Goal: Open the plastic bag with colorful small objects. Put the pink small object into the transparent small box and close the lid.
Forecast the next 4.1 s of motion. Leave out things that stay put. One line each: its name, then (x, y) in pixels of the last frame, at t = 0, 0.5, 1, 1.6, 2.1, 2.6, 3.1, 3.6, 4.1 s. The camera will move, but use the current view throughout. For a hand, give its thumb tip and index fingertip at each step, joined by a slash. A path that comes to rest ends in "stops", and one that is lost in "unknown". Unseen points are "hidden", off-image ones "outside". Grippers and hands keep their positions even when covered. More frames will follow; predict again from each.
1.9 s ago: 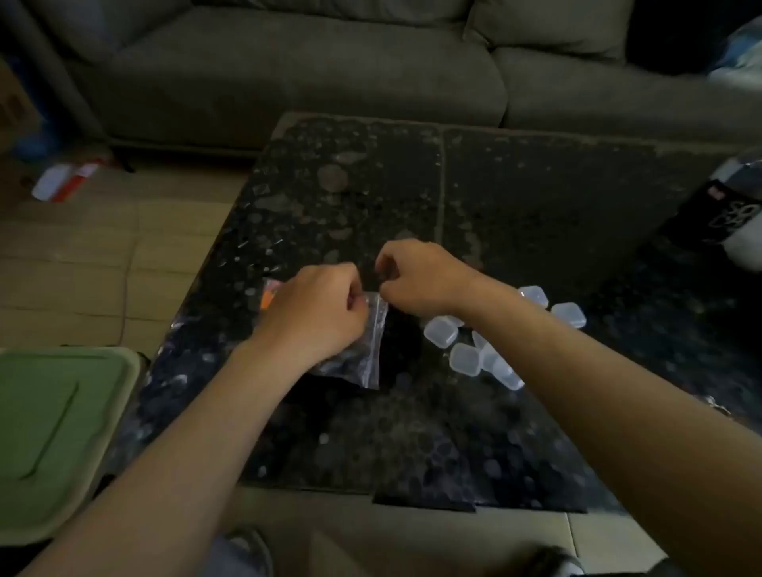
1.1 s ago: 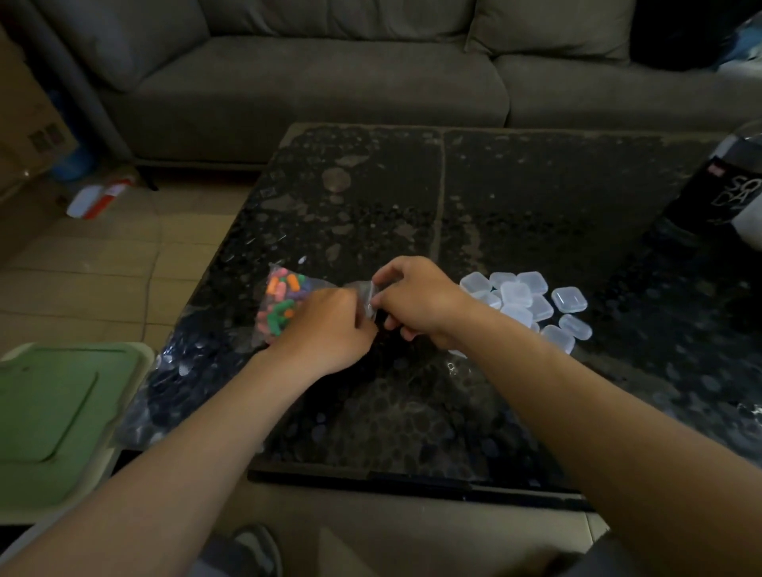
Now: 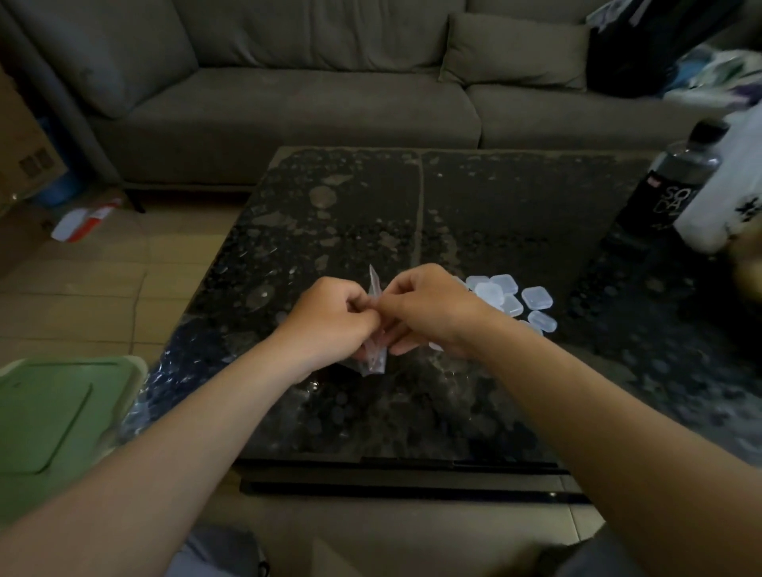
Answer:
clear zip bag of colorful earplugs: (368, 338) (367, 325) (378, 333) (382, 334) (388, 336) (356, 325) (376, 322) (382, 326) (382, 326)
small transparent hinged box: (443, 341) (443, 341) (443, 341) (443, 341) (443, 341) (443, 341) (435, 340) (405, 287) (398, 288)
left hand: (369, 316)/(378, 323) (346, 284)/(338, 304) (365, 305)/(345, 328) (386, 307)/(372, 331) (386, 375)/(385, 279) (353, 358)/(351, 273) (392, 365)/(390, 284) (402, 285)/(398, 277) (405, 298)/(395, 279)
right hand: (370, 304)/(377, 317) (421, 305)/(431, 318) (420, 317)/(431, 329) (413, 313)/(414, 318) (431, 312)/(434, 314) (445, 310)/(443, 313) (428, 338)/(431, 324) (391, 300)/(396, 275) (397, 292)/(390, 276)

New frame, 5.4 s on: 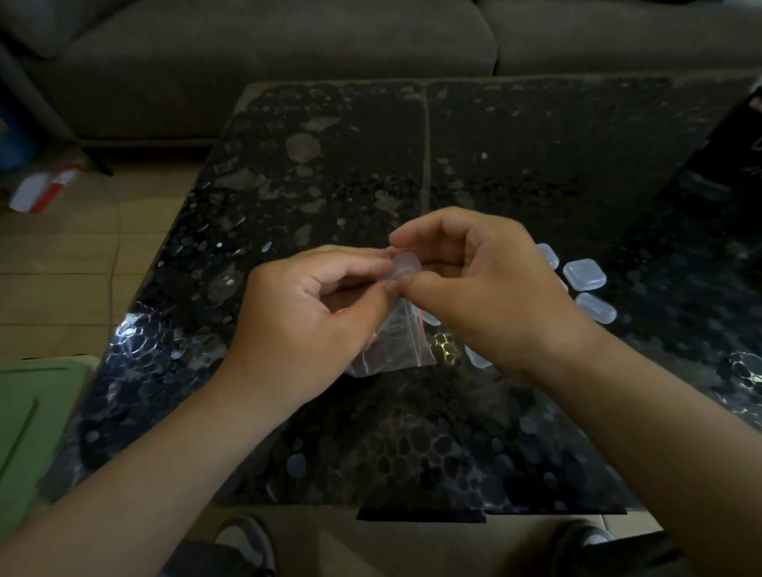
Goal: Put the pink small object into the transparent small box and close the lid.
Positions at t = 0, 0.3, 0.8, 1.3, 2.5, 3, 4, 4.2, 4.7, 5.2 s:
clear zip bag of colorful earplugs: (381, 339) (381, 339) (381, 339) (381, 339) (339, 347) (334, 356) stops
small transparent hinged box: (402, 269) (402, 270) (376, 275) (314, 288) (330, 301) (327, 289) (363, 292) (364, 293) (371, 299) (312, 285)
pink foam earplug: hidden hidden hidden hidden hidden (419, 271) (362, 305) (366, 303) (378, 309) (318, 291)
left hand: (393, 286)/(399, 260) (385, 278)/(394, 263) (356, 256)/(360, 244) (309, 273)/(314, 273) (324, 285)/(331, 292) (320, 276)/(327, 278) (357, 297)/(368, 291) (359, 301)/(370, 292) (380, 309)/(381, 294) (324, 293)/(316, 280)
right hand: (392, 282)/(390, 244) (398, 288)/(390, 248) (380, 283)/(385, 266) (412, 306)/(413, 287) (391, 313)/(382, 328) (423, 261)/(417, 271) (380, 295)/(352, 300) (380, 297)/(362, 299) (386, 298)/(380, 300) (427, 300)/(420, 292)

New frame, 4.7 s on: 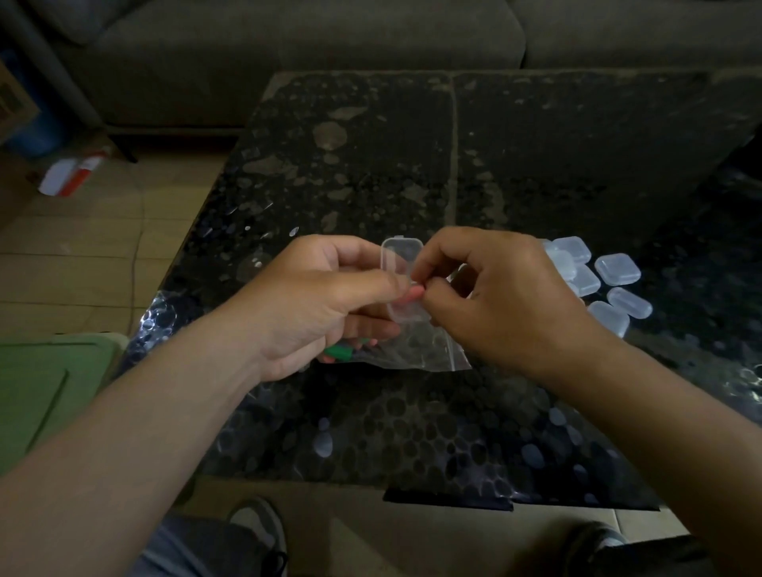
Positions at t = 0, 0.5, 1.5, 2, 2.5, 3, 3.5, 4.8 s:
clear zip bag of colorful earplugs: (383, 335) (383, 335) (361, 330) (358, 332) (358, 333) (360, 330) (358, 329) (362, 344)
small transparent hinged box: (405, 281) (343, 267) (351, 286) (354, 287) (355, 289) (357, 289) (355, 293) (357, 308)
pink foam earplug: (412, 292) (349, 273) (354, 293) (357, 294) (359, 296) (360, 296) (358, 300) (360, 316)
left hand: (416, 290)/(414, 277) (355, 275)/(348, 262) (358, 296)/(358, 280) (359, 295)/(359, 279) (360, 298)/(360, 283) (362, 298)/(362, 284) (362, 301)/(363, 285) (364, 318)/(367, 305)
right hand: (419, 281)/(413, 282) (458, 287)/(452, 278) (384, 294)/(374, 299) (378, 296)/(370, 290) (382, 286)/(381, 301) (370, 295)/(375, 301) (373, 293)/(379, 294) (376, 307)/(382, 314)

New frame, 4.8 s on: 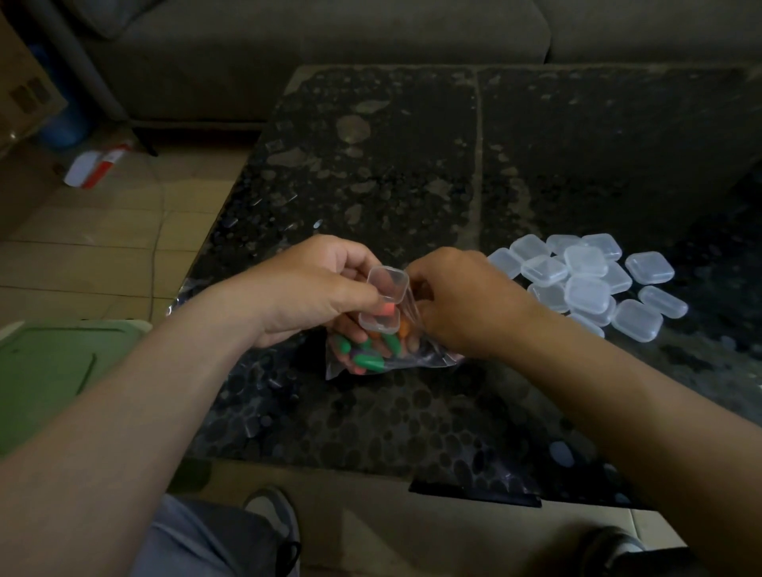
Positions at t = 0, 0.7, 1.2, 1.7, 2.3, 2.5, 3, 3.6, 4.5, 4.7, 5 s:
small transparent hinged box: (383, 300) (383, 301) (382, 300) (395, 285) (411, 264) (411, 261) (418, 259) (431, 253) (418, 235) (401, 222) (363, 217)
pink foam earplug: (387, 308) (386, 309) (385, 308) (400, 290) (408, 278) (407, 272) (420, 261) (431, 254) (417, 234) (401, 219) (364, 213)
pink foam earplug: hidden hidden hidden (449, 275) (413, 285) (411, 283) (423, 269) (430, 260) (418, 239) (403, 224) (365, 219)
left hand: (390, 311)/(393, 297) (389, 310)/(390, 298) (387, 311)/(390, 299) (405, 294)/(400, 275) (414, 278)/(419, 262) (408, 266)/(416, 256) (394, 268)/(427, 246) (419, 263)/(424, 245) (392, 248)/(399, 216) (366, 239)/(374, 201) (327, 245)/(348, 215)
right hand: (402, 300)/(407, 307) (392, 299)/(412, 311) (416, 306)/(414, 301) (446, 274)/(434, 264) (423, 280)/(398, 253) (425, 274)/(402, 251) (421, 284)/(410, 217) (428, 253)/(425, 240) (417, 234)/(417, 220) (411, 229)/(402, 204) (388, 278)/(369, 206)

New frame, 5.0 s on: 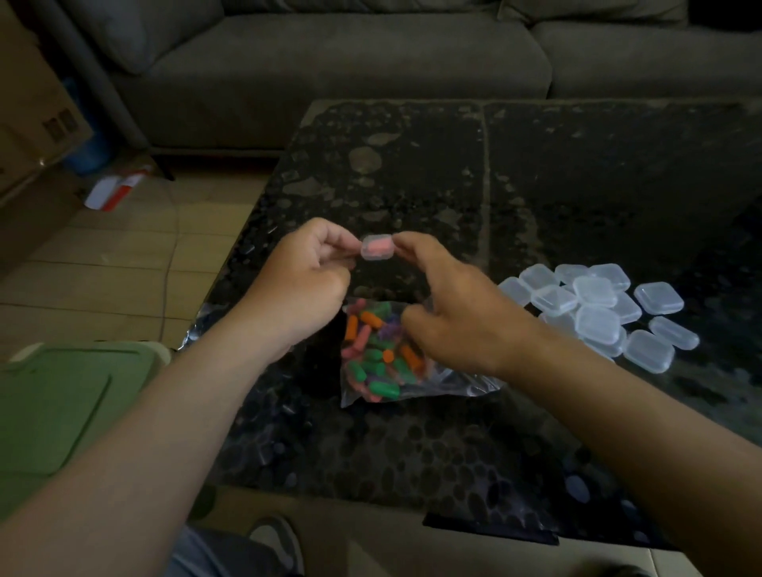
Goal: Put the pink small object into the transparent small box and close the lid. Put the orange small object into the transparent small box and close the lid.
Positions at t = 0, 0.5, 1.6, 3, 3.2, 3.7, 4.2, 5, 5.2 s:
small transparent hinged box: (377, 247) (376, 272) (380, 275) hidden hidden hidden hidden hidden hidden
pink foam earplug: (379, 244) (377, 267) (381, 270) hidden hidden hidden hidden hidden hidden
pink foam earplug: (380, 250) (377, 274) (381, 277) hidden hidden hidden hidden hidden hidden
small transparent hinged box: hidden (498, 309) hidden (485, 275) (471, 277) (444, 294) (458, 298) (435, 284) (436, 280)
left hand: (342, 274)/(363, 246) (357, 291)/(369, 271) (377, 293)/(391, 284) (500, 280)/(483, 261) (477, 289)/(484, 256) (437, 294)/(450, 285) (453, 303)/(478, 297) (420, 270)/(421, 267) (432, 277)/(428, 260)
right hand: (402, 306)/(383, 237) (396, 318)/(383, 262) (401, 319)/(391, 269) (502, 281)/(501, 281) (483, 269)/(475, 282) (450, 295)/(439, 287) (455, 302)/(460, 278) (446, 297)/(454, 293) (440, 298)/(450, 293)

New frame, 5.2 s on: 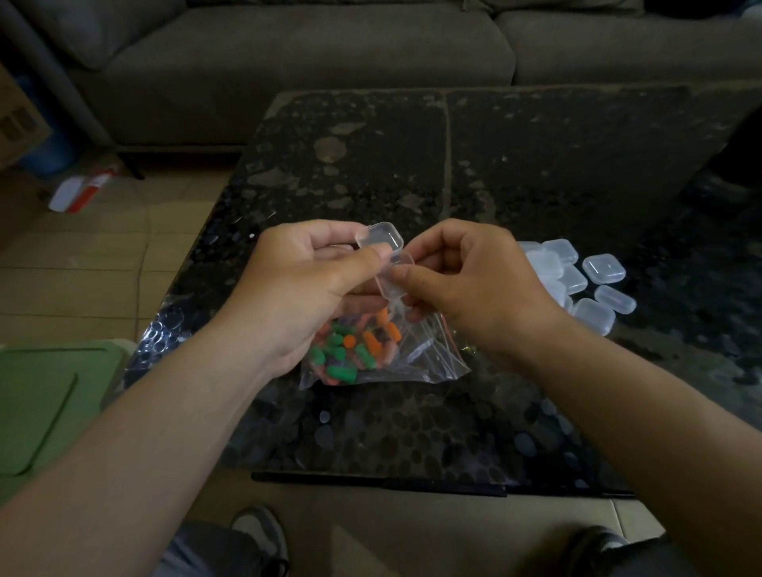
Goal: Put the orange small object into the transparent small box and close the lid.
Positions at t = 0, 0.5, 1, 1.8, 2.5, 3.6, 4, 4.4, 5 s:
small transparent hinged box: (388, 257) (350, 275) (362, 297) (363, 297) (373, 288) (376, 279) (356, 284) (358, 289) (359, 290)
orange foam earplug: hidden hidden hidden (387, 312) (400, 278) (380, 287) (360, 293) (362, 299) (362, 299)
left hand: (382, 253)/(379, 237) (353, 275)/(352, 246) (358, 298)/(367, 280) (361, 299)/(366, 282) (369, 289)/(374, 276) (386, 287)/(379, 265) (362, 289)/(359, 265) (363, 294)/(362, 270) (361, 296)/(361, 274)
right hand: (389, 272)/(401, 268) (423, 320)/(417, 312) (394, 330)/(390, 331) (396, 332)/(400, 328) (397, 282)/(399, 273) (410, 264)/(395, 240) (406, 314)/(403, 323) (383, 309)/(394, 308) (403, 297)/(408, 305)

